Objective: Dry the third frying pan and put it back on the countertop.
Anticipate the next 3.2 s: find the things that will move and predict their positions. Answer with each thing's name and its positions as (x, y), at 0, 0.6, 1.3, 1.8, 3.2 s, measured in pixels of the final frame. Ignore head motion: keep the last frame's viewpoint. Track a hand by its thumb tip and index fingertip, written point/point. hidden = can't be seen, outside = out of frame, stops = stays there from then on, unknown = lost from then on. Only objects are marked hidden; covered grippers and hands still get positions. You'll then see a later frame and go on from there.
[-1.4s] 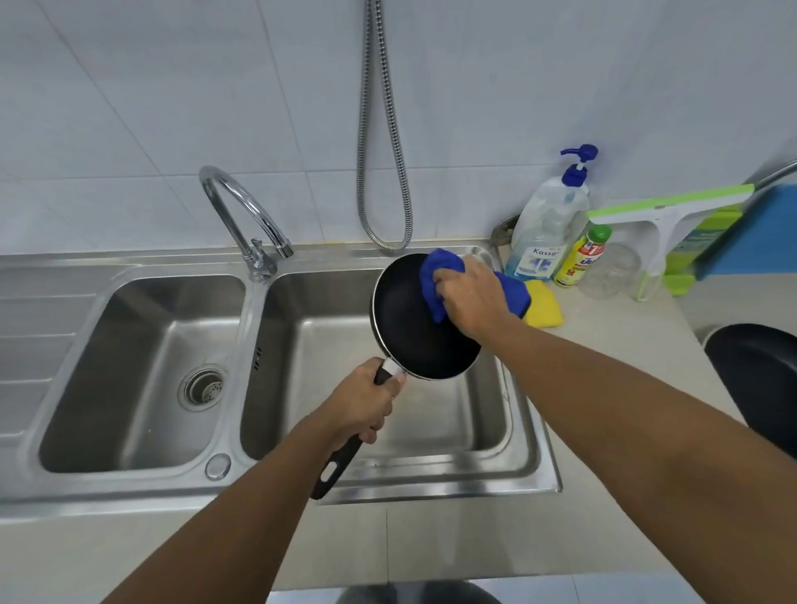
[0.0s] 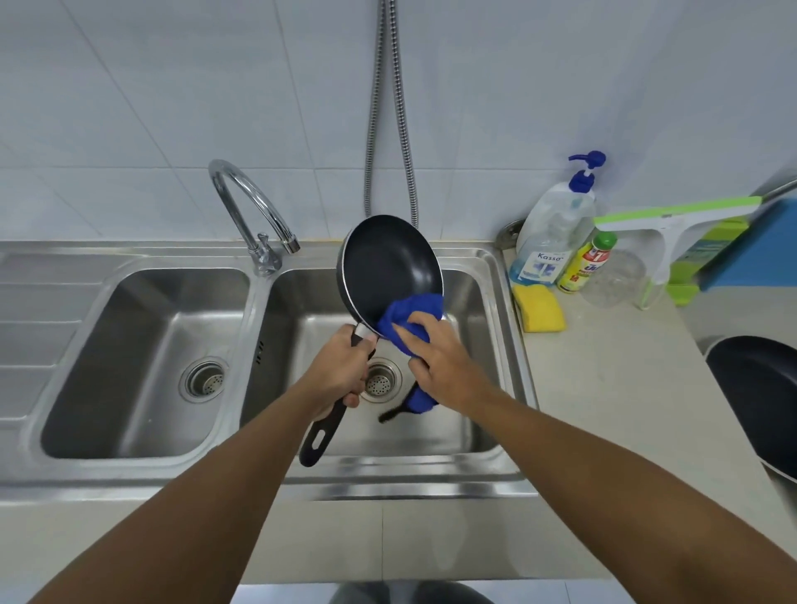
small black frying pan: (387, 280) (408, 311) (415, 319) (423, 324) (510, 344)
blue cloth: (415, 329) (387, 324) (407, 344) (544, 378) (578, 422)
left hand: (370, 333)/(368, 348) (384, 364)/(378, 375) (391, 376)/(387, 386) (414, 375)/(411, 391) (501, 426)/(495, 434)
right hand: (417, 354)/(401, 328) (412, 352)/(382, 345) (424, 377)/(396, 365) (526, 364)/(535, 344) (579, 359)/(559, 351)

